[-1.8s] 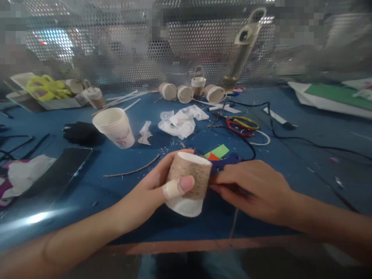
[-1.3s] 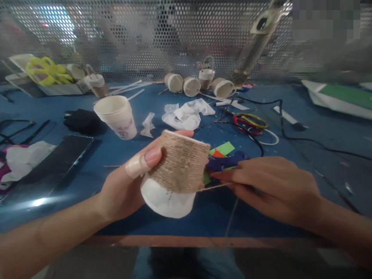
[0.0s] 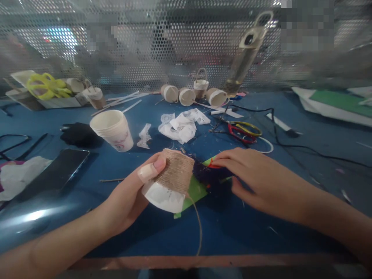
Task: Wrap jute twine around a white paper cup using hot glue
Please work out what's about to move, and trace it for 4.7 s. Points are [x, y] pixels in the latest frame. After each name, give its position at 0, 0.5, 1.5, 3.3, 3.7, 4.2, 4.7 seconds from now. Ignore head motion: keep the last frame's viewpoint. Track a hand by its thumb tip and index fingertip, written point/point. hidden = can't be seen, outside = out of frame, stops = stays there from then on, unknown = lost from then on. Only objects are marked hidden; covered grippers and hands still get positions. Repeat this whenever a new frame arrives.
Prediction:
twine-wrapped white paper cup: [170, 181] [172, 181] [169, 175] [170, 175] [170, 173] [168, 171] [166, 171]
blue hot glue gun: [216, 175] [231, 158] [260, 180] hidden [258, 205] [253, 203] [253, 199]
jute twine strand: [199, 225] [203, 226] [200, 229] [201, 229] [201, 231] [199, 230] [193, 232]
left hand: [166, 151]/[186, 155] [172, 156]/[180, 161] [168, 149]/[185, 156] [161, 151]/[170, 147] [162, 151]/[171, 148] [161, 150]/[168, 146] [156, 150]/[164, 145]
right hand: [232, 175]/[212, 166] [230, 163]/[226, 157] [231, 175]/[238, 176] unknown

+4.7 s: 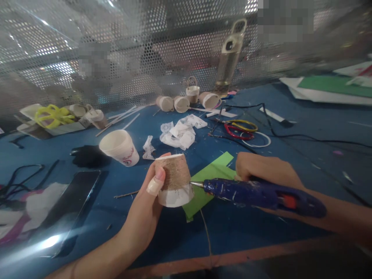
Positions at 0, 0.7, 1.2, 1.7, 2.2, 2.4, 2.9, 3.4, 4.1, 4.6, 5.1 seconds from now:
blue hot glue gun: [256, 195] [261, 193] [266, 203] [268, 199] [269, 203] [267, 197] [267, 200] [265, 202] [224, 172] stops
jute twine strand: [208, 234] [212, 232] [215, 233] [208, 236] [213, 236] [207, 237] [210, 236] [213, 235] [206, 229] [208, 206] [232, 216]
left hand: [163, 163]/[169, 156] [168, 160]/[173, 156] [172, 166]/[176, 158] [168, 165]/[172, 161] [168, 166]/[176, 159] [167, 164]/[174, 162] [166, 164]/[173, 158] [168, 163]/[172, 157] [160, 163]/[170, 155] [164, 165]/[167, 152] [168, 166]/[173, 154]
right hand: [239, 180]/[255, 187] [242, 176]/[259, 185] [244, 176]/[261, 188] [240, 179]/[265, 188] [242, 178]/[262, 190] [241, 181]/[261, 190] [242, 180]/[261, 190] [239, 180]/[256, 188] [240, 176]/[217, 159] [210, 246]/[191, 215] [211, 181]/[217, 192]

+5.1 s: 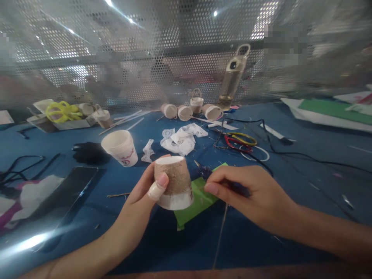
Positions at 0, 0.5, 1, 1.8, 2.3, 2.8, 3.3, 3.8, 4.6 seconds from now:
twine-wrapped white paper cup: [173, 183] [178, 187] [182, 192] [191, 223] [188, 225] [194, 241] [191, 235] [184, 222] [180, 218]
blue hot glue gun: [218, 178] [218, 178] [218, 178] [218, 178] [218, 178] [225, 183] [222, 177] stops
green paper strip: [199, 197] [199, 197] [199, 197] [215, 176] [203, 182] [200, 184] stops
jute twine strand: [223, 225] [224, 227] [223, 229] [220, 231] [214, 235] [214, 275] [213, 269] [211, 254] [212, 247]
left hand: [164, 168]/[170, 158] [170, 172]/[175, 162] [171, 175]/[179, 164] [185, 196]/[200, 189] [186, 201]/[202, 194] [193, 224]/[211, 205] [186, 215]/[204, 198] [181, 193]/[201, 190] [172, 186]/[196, 179]
right hand: [205, 186]/[210, 200] [205, 187]/[212, 203] [204, 188]/[211, 205] [229, 176]/[215, 173] [237, 195]/[217, 182] [232, 195]/[222, 182] [233, 186]/[227, 178] unknown

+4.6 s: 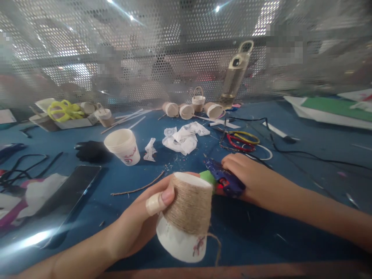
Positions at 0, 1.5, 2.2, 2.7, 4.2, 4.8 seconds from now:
twine-wrapped white paper cup: [185, 216] [169, 179] [170, 177] [170, 182] stops
blue hot glue gun: [226, 177] [249, 175] [254, 194] [259, 209] [253, 210] [253, 210]
jute twine strand: [219, 245] [201, 228] [198, 227] stops
left hand: [177, 185]/[200, 177] [160, 157]/[177, 159] [161, 158]/[177, 160] [161, 159]/[174, 159] [163, 163]/[170, 156] [164, 162]/[169, 155]
right hand: [217, 186]/[226, 179] [228, 178]/[236, 173] unknown

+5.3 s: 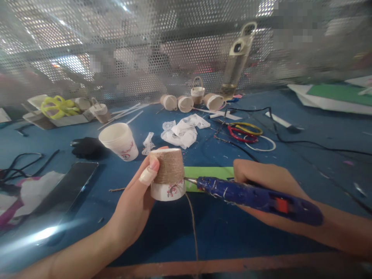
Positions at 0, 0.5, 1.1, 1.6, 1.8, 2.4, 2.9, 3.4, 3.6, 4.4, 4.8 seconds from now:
twine-wrapped white paper cup: [168, 174] [167, 173] [164, 169] [166, 172] [166, 174] [173, 177] [177, 181] [180, 184] [182, 185] [181, 190] [165, 180]
blue hot glue gun: [256, 198] [250, 192] [222, 186] [206, 179] stops
jute twine strand: [194, 223] [195, 223] [194, 222] [200, 236] [214, 242] [220, 222] [219, 222] [218, 222] [217, 222] [214, 227] [202, 228]
left hand: [156, 154]/[169, 152] [155, 153]/[166, 150] [150, 148]/[160, 145] [152, 153]/[162, 144] [153, 155]/[163, 146] [158, 161]/[168, 150] [163, 163]/[173, 151] [165, 164]/[176, 152] [165, 166]/[177, 154] [180, 173]/[185, 159] [153, 155]/[166, 149]
right hand: [241, 192]/[253, 195] [234, 186]/[252, 190] [234, 190]/[211, 176] [195, 198]/[191, 210] [194, 189]/[204, 219] [214, 186]/[213, 197] [213, 181]/[212, 191] [211, 182]/[212, 191] [210, 183]/[211, 192] [208, 191]/[207, 199] [209, 190]/[199, 186]

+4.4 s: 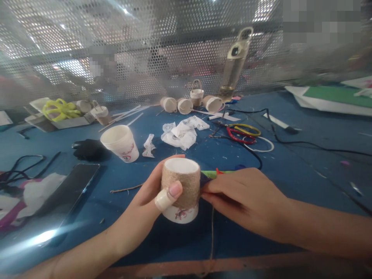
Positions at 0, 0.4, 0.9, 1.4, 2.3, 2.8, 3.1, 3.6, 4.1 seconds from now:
twine-wrapped white paper cup: [181, 190] [166, 180] [168, 184] [167, 184] [166, 176] [168, 181] stops
blue hot glue gun: [206, 179] [206, 179] [218, 187] [227, 180] [255, 191] [255, 199] [256, 204] [258, 206] [258, 203]
jute twine strand: [213, 226] [201, 227] [191, 229] [191, 231] [192, 222] [194, 226] [194, 227] stops
left hand: [180, 174]/[185, 160] [154, 157]/[166, 151] [166, 159]/[174, 161] [165, 156]/[175, 161] [151, 155]/[163, 152] [158, 156]/[166, 153] [162, 157]/[166, 153] stops
right hand: [207, 191]/[206, 199] [208, 190]/[198, 187] [241, 185]/[215, 178] [241, 177]/[228, 174] [227, 186]/[240, 188] [230, 190]/[244, 194] [231, 191]/[247, 196] [232, 189]/[249, 197] [231, 186]/[252, 193]

